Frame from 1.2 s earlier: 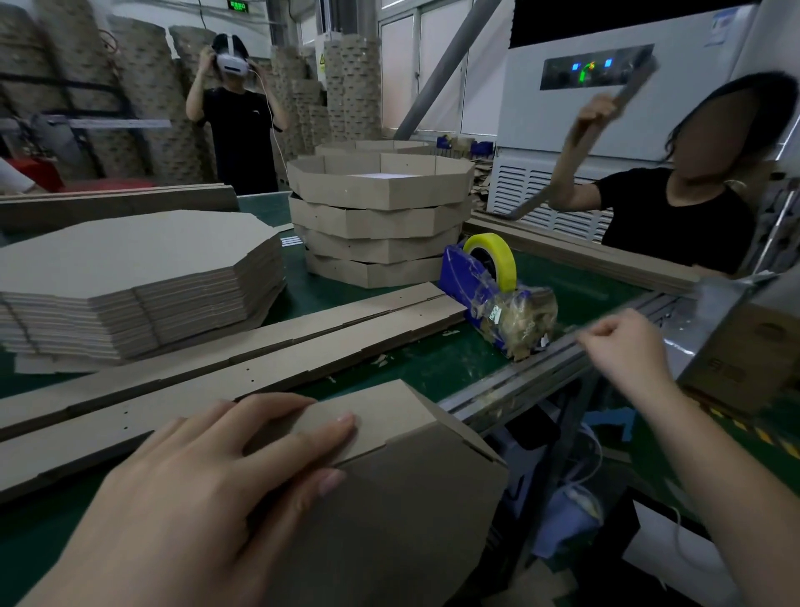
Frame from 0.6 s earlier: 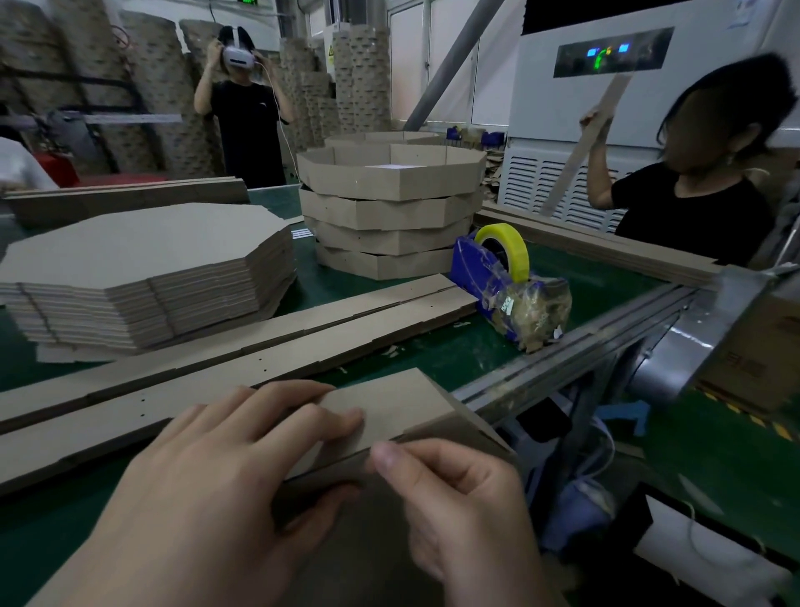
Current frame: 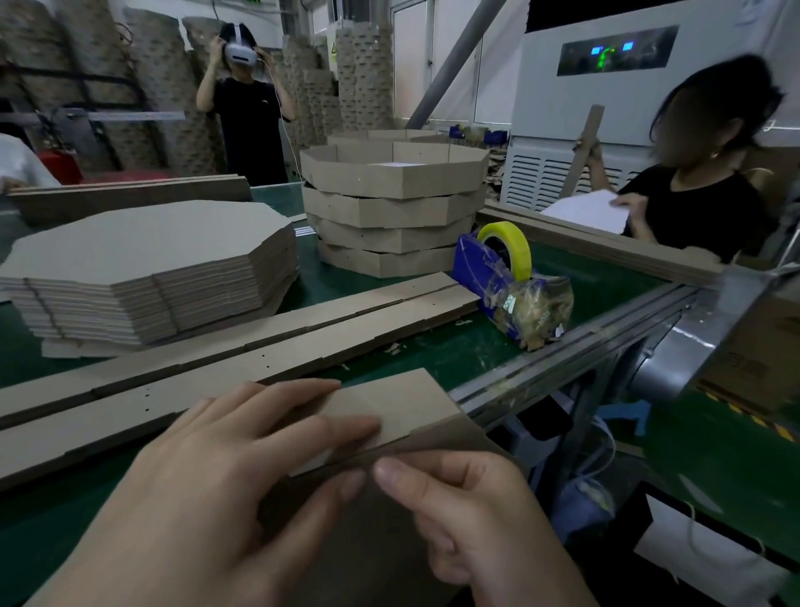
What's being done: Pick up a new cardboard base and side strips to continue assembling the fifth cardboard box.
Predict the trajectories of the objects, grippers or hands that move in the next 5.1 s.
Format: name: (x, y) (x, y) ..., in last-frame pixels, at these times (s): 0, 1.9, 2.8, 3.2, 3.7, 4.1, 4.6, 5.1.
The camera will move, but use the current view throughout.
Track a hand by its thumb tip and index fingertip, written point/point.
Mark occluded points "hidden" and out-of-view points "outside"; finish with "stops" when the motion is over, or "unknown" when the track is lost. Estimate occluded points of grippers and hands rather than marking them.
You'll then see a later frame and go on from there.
polygonal cardboard box base with side wall: (369, 526) (412, 531) (415, 510) (420, 505) (420, 509) (413, 510) (405, 524) (406, 532)
left hand: (366, 482)/(392, 417) (416, 528)/(428, 457) (401, 465)/(423, 437) (397, 461)/(420, 428) (395, 446)/(417, 409) (413, 453)/(406, 453) (404, 478)/(409, 454) (397, 477)/(427, 448)
right hand: (371, 498)/(348, 499) (436, 417)/(425, 410) (544, 273)/(540, 277) (556, 254)/(554, 256) (592, 329)/(602, 344) (498, 404)/(482, 400) (433, 476)/(415, 497) (439, 475)/(402, 504)

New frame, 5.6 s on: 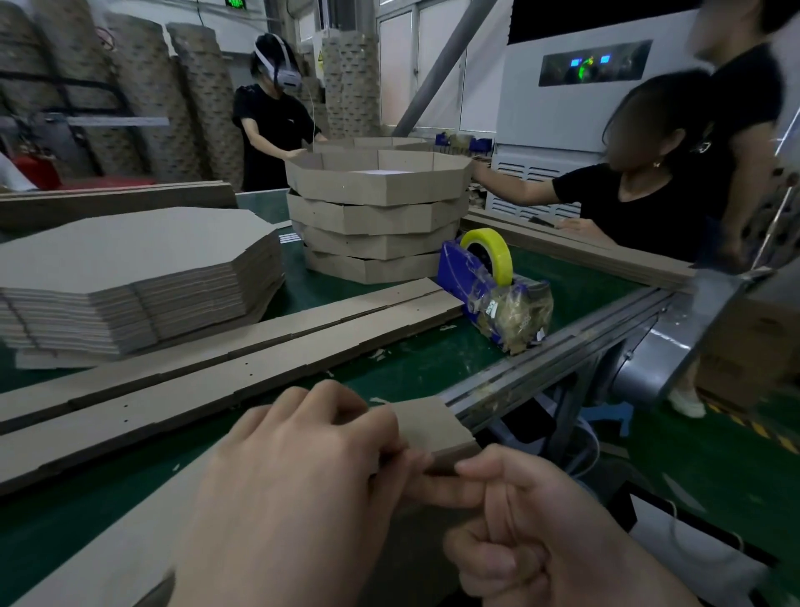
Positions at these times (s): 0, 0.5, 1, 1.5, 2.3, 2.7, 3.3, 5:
polygonal cardboard box base with side wall: (406, 538) (393, 522) (288, 531) (103, 544) outside outside outside (321, 567)
long cardboard side strip: (241, 339) (241, 339) (241, 339) (231, 343) (127, 266) (182, 67) (505, 263) (376, 409)
left hand: (424, 453)/(389, 476) (401, 469)/(371, 479) (286, 545)/(271, 454) (39, 567)/(78, 461) unknown
right hand: (452, 474)/(384, 496) (456, 473)/(433, 532) (337, 320)/(323, 367) (181, 348)/(186, 325) (89, 295)/(82, 221) (119, 85)/outside (483, 299)/(462, 250) (430, 418)/(381, 376)

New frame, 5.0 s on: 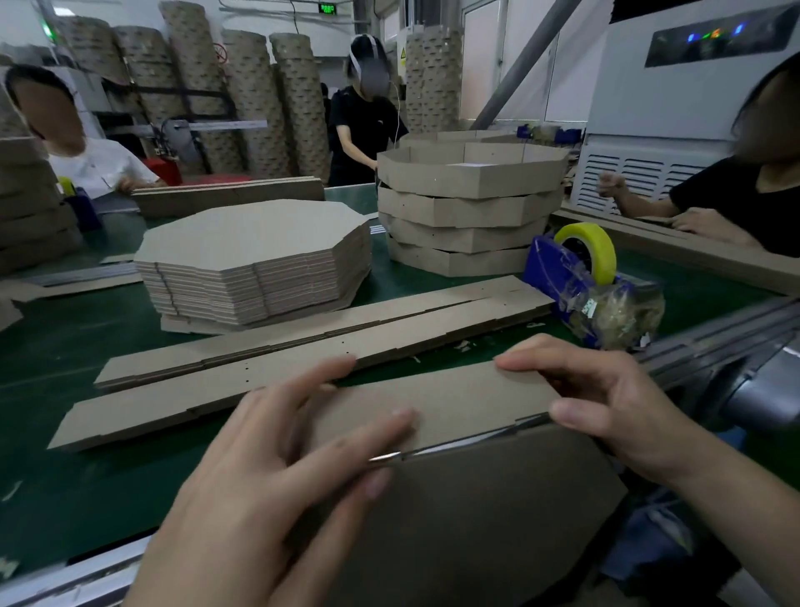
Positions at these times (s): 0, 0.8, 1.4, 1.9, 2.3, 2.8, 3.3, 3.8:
polygonal cardboard box base with side wall: (456, 526) (488, 513) (489, 509) (495, 501) (485, 491) (495, 495) stops
long cardboard side strip: (481, 394) (521, 397) (522, 399) (529, 398) (529, 389) (538, 390) (541, 391) (528, 389)
left hand: (384, 472)/(423, 402) (450, 448)/(482, 401) (448, 446)/(478, 405) (477, 436)/(494, 404) (474, 428)/(481, 400) (474, 429)/(492, 393) (477, 426)/(488, 394) (469, 423)/(471, 412)

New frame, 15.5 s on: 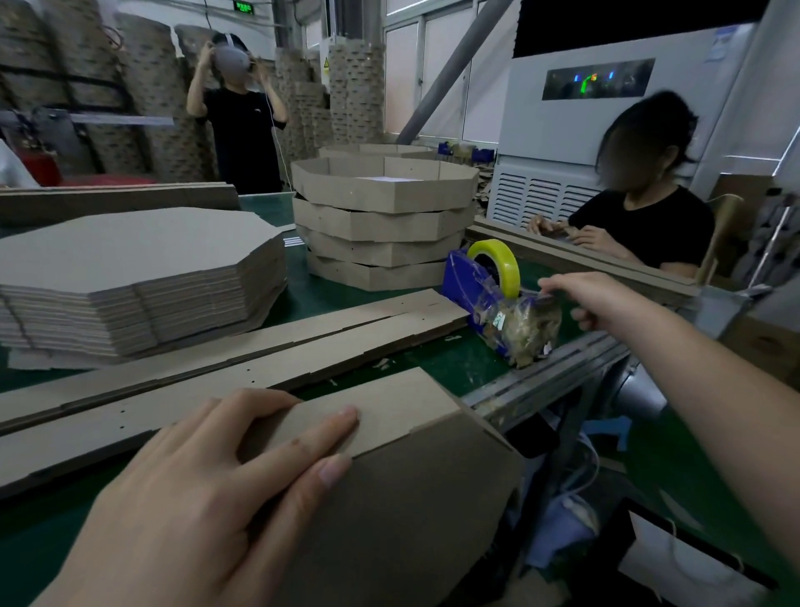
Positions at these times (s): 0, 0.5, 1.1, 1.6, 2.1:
polygonal cardboard box base with side wall: hidden hidden (386, 512) (357, 526) (353, 528)
right hand: (536, 283)/(539, 299) (549, 283)/(559, 286) (546, 323)/(552, 329) (302, 550)/(352, 510) (365, 498)/(357, 528)

